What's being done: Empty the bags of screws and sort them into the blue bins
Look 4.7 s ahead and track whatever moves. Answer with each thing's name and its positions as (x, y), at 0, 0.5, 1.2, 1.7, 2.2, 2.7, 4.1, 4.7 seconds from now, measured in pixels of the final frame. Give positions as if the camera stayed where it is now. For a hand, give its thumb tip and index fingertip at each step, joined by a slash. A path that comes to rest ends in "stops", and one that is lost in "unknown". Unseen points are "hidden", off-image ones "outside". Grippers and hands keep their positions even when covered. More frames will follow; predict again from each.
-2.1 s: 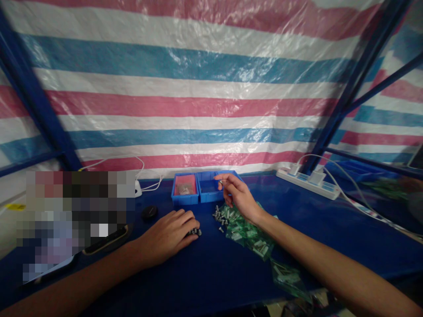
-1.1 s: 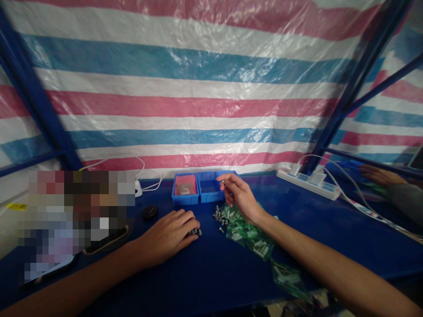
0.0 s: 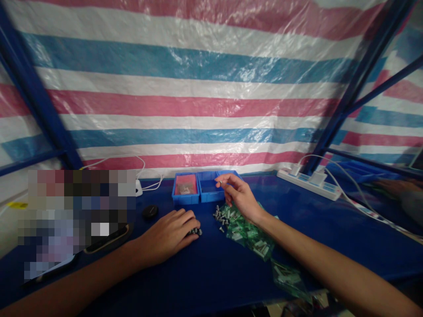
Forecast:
right hand: (220, 182)/(217, 181) (219, 184)/(217, 183) (219, 185)/(215, 183) (218, 185)/(215, 182) (222, 180)/(218, 179) (223, 180)/(218, 179) (218, 184)/(215, 181) (224, 179)/(226, 177)

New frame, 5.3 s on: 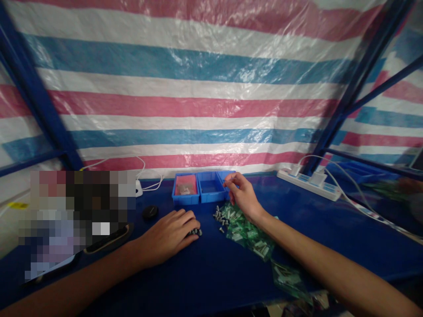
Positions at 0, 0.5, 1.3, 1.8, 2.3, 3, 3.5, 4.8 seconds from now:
right hand: (225, 180)/(227, 181) (221, 185)/(219, 184) (221, 186)/(222, 178) (222, 186)/(224, 178) (223, 183)/(225, 177) (221, 186)/(220, 182) (212, 191)/(213, 197) (210, 218)/(208, 218)

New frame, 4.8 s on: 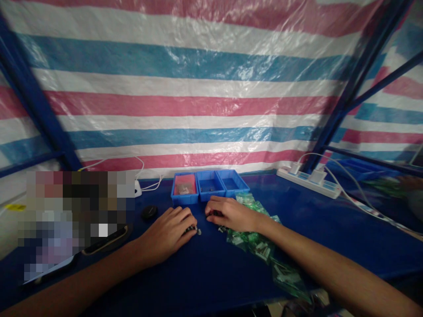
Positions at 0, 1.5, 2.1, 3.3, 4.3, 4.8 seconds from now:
right hand: (209, 217)/(207, 217) (214, 195)/(210, 192) (215, 189)/(209, 185) (212, 196)/(205, 192) (212, 199)/(205, 195) (211, 200)/(204, 196)

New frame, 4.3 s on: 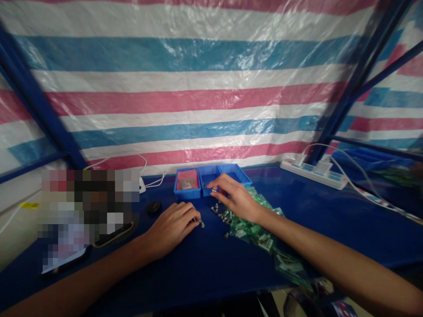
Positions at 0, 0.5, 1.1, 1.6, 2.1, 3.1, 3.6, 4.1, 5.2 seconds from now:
small silver screw: (214, 190) (213, 192) (212, 193) (211, 192) (211, 190) (213, 187) (215, 187) (217, 181) (216, 181)
right hand: (214, 193)/(207, 189) (213, 194)/(206, 190) (213, 195)/(206, 193) (213, 195)/(205, 192) (213, 193)/(205, 190) (215, 190)/(207, 187) (215, 189)/(213, 186) (219, 179)/(214, 180) (216, 183)/(214, 179)

